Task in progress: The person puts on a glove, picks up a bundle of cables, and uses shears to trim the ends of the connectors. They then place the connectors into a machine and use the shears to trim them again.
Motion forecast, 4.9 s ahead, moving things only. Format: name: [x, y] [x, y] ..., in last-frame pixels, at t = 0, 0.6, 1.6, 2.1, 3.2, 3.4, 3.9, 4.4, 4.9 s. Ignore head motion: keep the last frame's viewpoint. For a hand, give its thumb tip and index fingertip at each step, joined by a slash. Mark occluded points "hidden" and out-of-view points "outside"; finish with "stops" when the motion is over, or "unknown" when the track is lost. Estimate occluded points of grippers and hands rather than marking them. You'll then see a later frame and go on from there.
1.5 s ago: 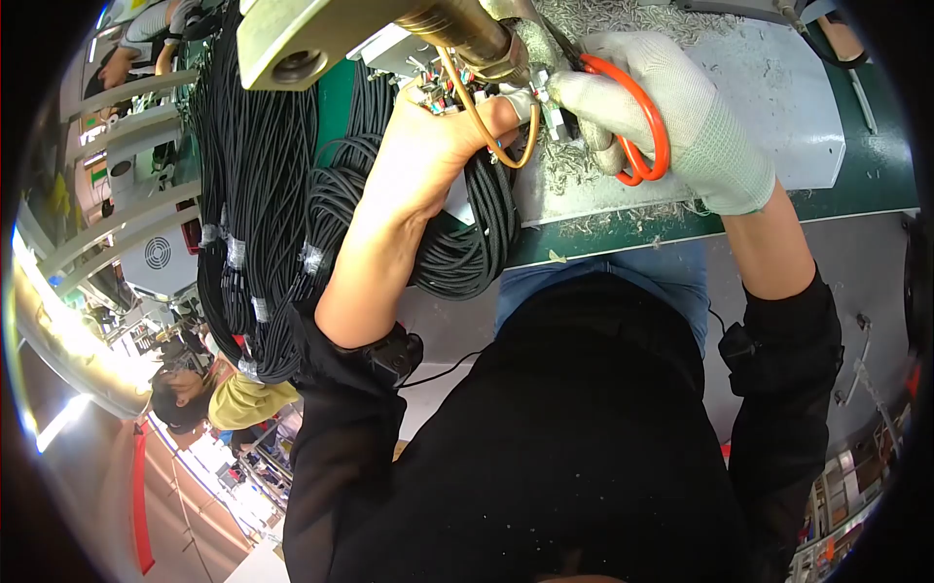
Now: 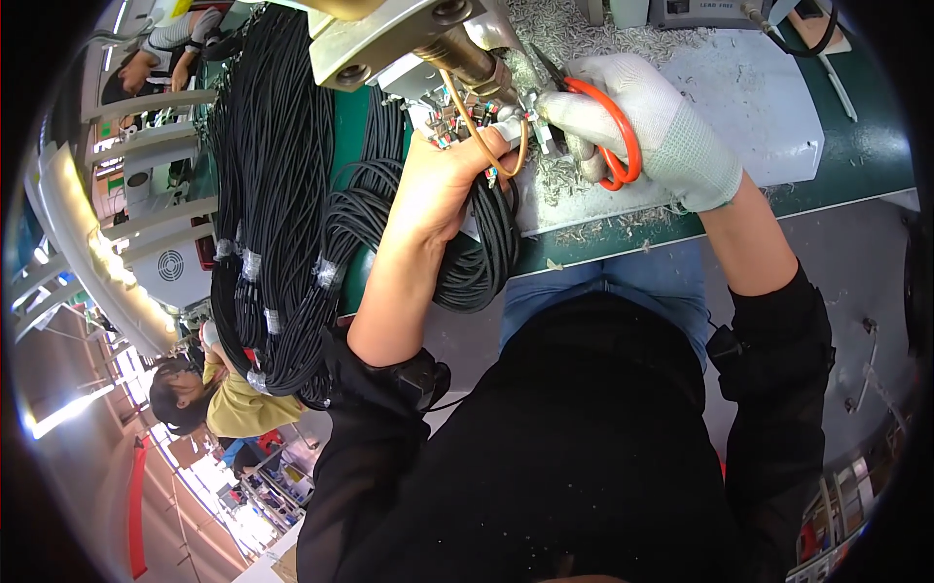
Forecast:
orange-handled shears: [587, 90] [585, 89] [544, 299] [650, 317] [640, 343] [716, 341] [634, 334] [646, 327] [679, 181]
bundle of black cables with metal connectors: [474, 255] [475, 256] [380, 257] [385, 276] [405, 283] [414, 283] [404, 277] [394, 276] [462, 285]
left hand: [507, 133]/[502, 122] [510, 134]/[506, 120] [507, 198]/[520, 181] [538, 233]/[554, 252] [588, 304]/[569, 284] [595, 338]/[604, 329] [590, 303]/[554, 279] [572, 289]/[569, 270] [487, 169]/[491, 170]
right hand: [547, 107]/[575, 133] [546, 115]/[562, 128] [534, 279]/[554, 250] [612, 297]/[620, 297] [607, 349]/[615, 316] [649, 337]/[658, 297] [633, 312]/[651, 297] [602, 336]/[618, 327] [640, 175]/[654, 203]

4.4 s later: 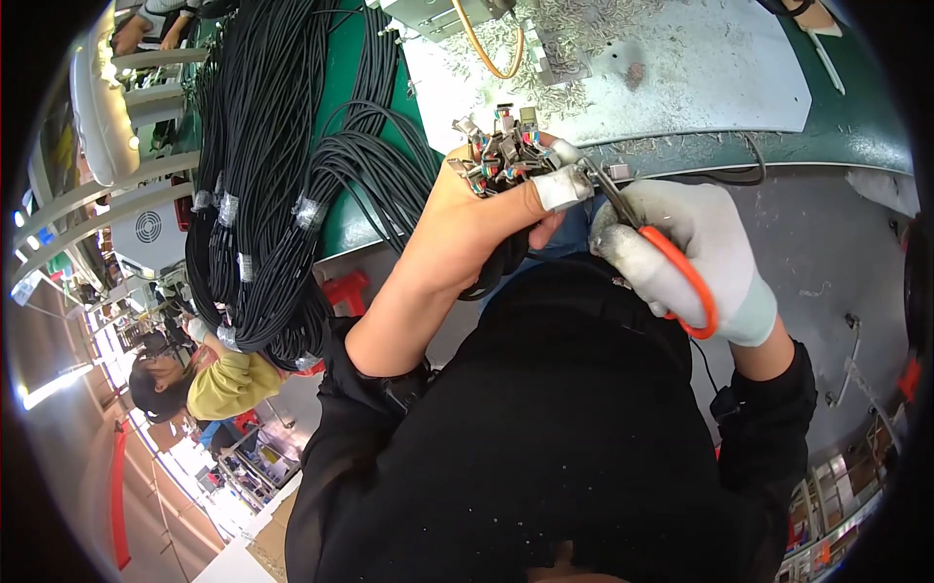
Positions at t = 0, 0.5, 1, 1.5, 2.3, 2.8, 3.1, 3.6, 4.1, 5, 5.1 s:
orange-handled shears: [654, 238] [676, 96] [596, 9] [592, 13] [593, 18] [592, 18] [594, 16] [593, 24] [664, 230] [684, 223] [682, 216]
bundle of black cables with metal connectors: [382, 172] [453, 200] [465, 167] [471, 165] [472, 171] [471, 169] [473, 169] [477, 183] [377, 153] [376, 163] [376, 167]
left hand: [575, 189]/[571, 173] [485, 84]/[489, 89] [518, 46]/[507, 48] [529, 53]/[518, 57] [517, 53]/[511, 47] [524, 51]/[517, 51] [528, 48]/[521, 55] [507, 49]/[515, 64] [538, 164]/[540, 174] [518, 129]/[534, 141] [523, 131]/[540, 144]
right hand: [608, 243]/[622, 242] [639, 85]/[653, 120] [569, 33]/[572, 43] [549, 16]/[571, 37] [565, 46]/[559, 33] [575, 66]/[556, 33] [587, 76]/[552, 31] [578, 71]/[564, 48] [632, 240]/[655, 260] [649, 214]/[666, 201] [642, 211]/[661, 197]

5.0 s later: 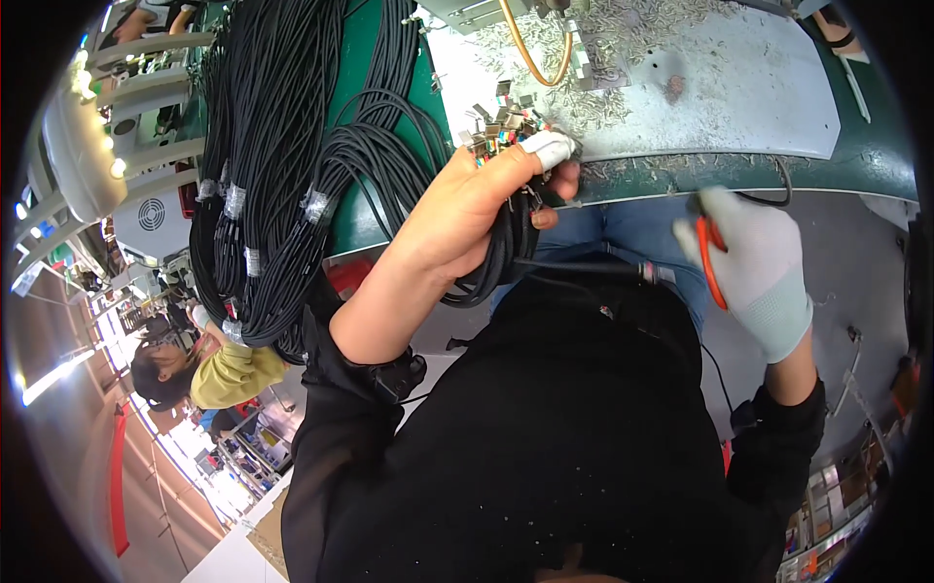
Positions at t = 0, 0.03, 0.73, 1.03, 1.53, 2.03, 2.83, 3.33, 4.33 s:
orange-handled shears: [705, 240] [703, 232] [724, 226] [733, 223] [669, 276] [684, 282] [705, 251] [671, 247] [669, 238]
bundle of black cables with metal connectors: [394, 168] [394, 171] [419, 181] [437, 181] [422, 178] [443, 180] [428, 173] stops
left hand: [544, 137]/[560, 150] [549, 139]/[565, 152] [623, 256]/[635, 236] [633, 245]/[641, 213] [634, 217]/[626, 192] [641, 249]/[644, 200] [621, 213]/[617, 170] [619, 203]/[624, 149] [632, 196]/[624, 173]
right hand: [671, 230]/[688, 216] [665, 226]/[683, 212] [686, 212]/[688, 223] [698, 227]/[687, 239] [674, 245]/[682, 210] [661, 268]/[676, 249] [661, 258]/[668, 260] [644, 218]/[653, 210] [673, 210]/[681, 189]

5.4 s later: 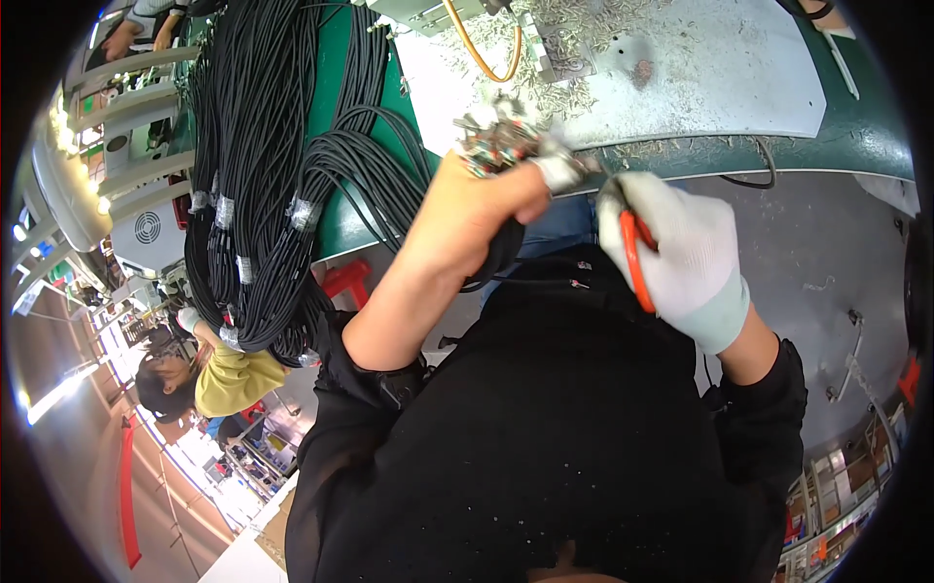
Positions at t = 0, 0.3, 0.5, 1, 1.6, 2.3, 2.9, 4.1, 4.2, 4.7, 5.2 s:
orange-handled shears: [629, 233] [640, 77] [598, 23] [599, 20] [590, 11] [594, 12] [618, 171] [665, 232] [644, 248] [649, 242] [655, 245]
bundle of black cables with metal connectors: [379, 175] [466, 190] [463, 185] [469, 183] [449, 188] [452, 188] [368, 163] [378, 171] [379, 166] [385, 161] [400, 161]
left hand: [560, 166]/[548, 165] [485, 64]/[488, 62] [492, 45]/[496, 46] [508, 54]/[507, 47] [507, 52]/[502, 44] [506, 55]/[504, 45] [546, 202]/[557, 170] [590, 204]/[581, 161] [589, 195]/[578, 160] [592, 180]/[566, 150] [586, 193]/[594, 151]
right hand: [617, 206]/[626, 191] [608, 79]/[632, 105] [556, 26]/[591, 65] [554, 28]/[582, 59] [547, 27]/[573, 64] [553, 28]/[570, 61] [604, 143]/[618, 129] [648, 194]/[669, 161] [646, 211]/[661, 180] [646, 214]/[656, 176] [617, 233]/[636, 227]

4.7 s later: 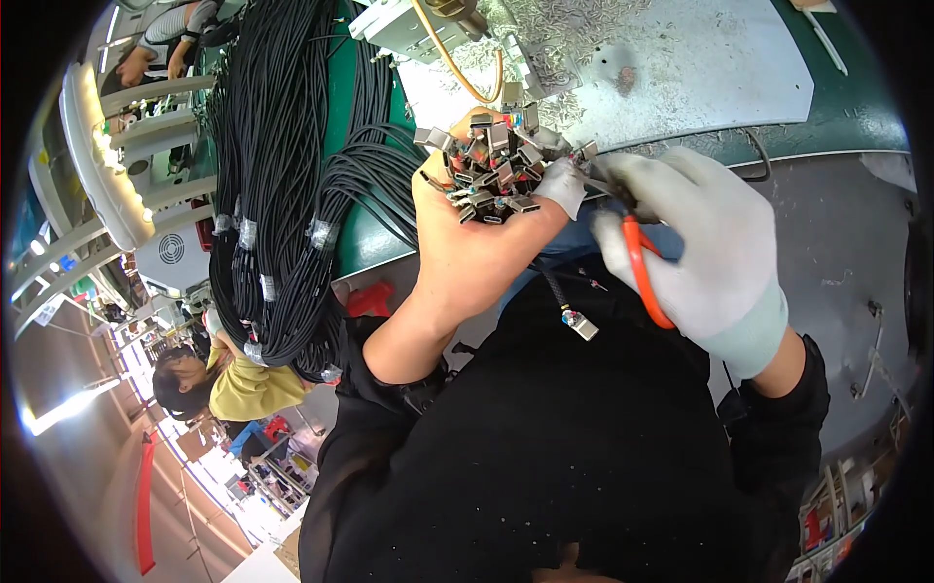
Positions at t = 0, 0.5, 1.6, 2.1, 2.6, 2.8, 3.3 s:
orange-handled shears: [632, 236] [638, 239] [654, 112] [614, 43] [576, 24] stops
bundle of black cables with metal connectors: [384, 178] [396, 177] [483, 198] [474, 194] [465, 191] stops
left hand: [570, 182]/[543, 157] [567, 195]/[566, 155] [479, 87]/[479, 96] [494, 64]/[489, 74] [503, 61]/[493, 65] [504, 68]/[489, 68] [506, 74]/[494, 58]
right hand: [627, 209]/[633, 172] [599, 230]/[619, 223] [611, 116]/[616, 124] [556, 59]/[572, 69] [532, 35]/[561, 67] [523, 46]/[556, 75] [529, 44]/[558, 77]

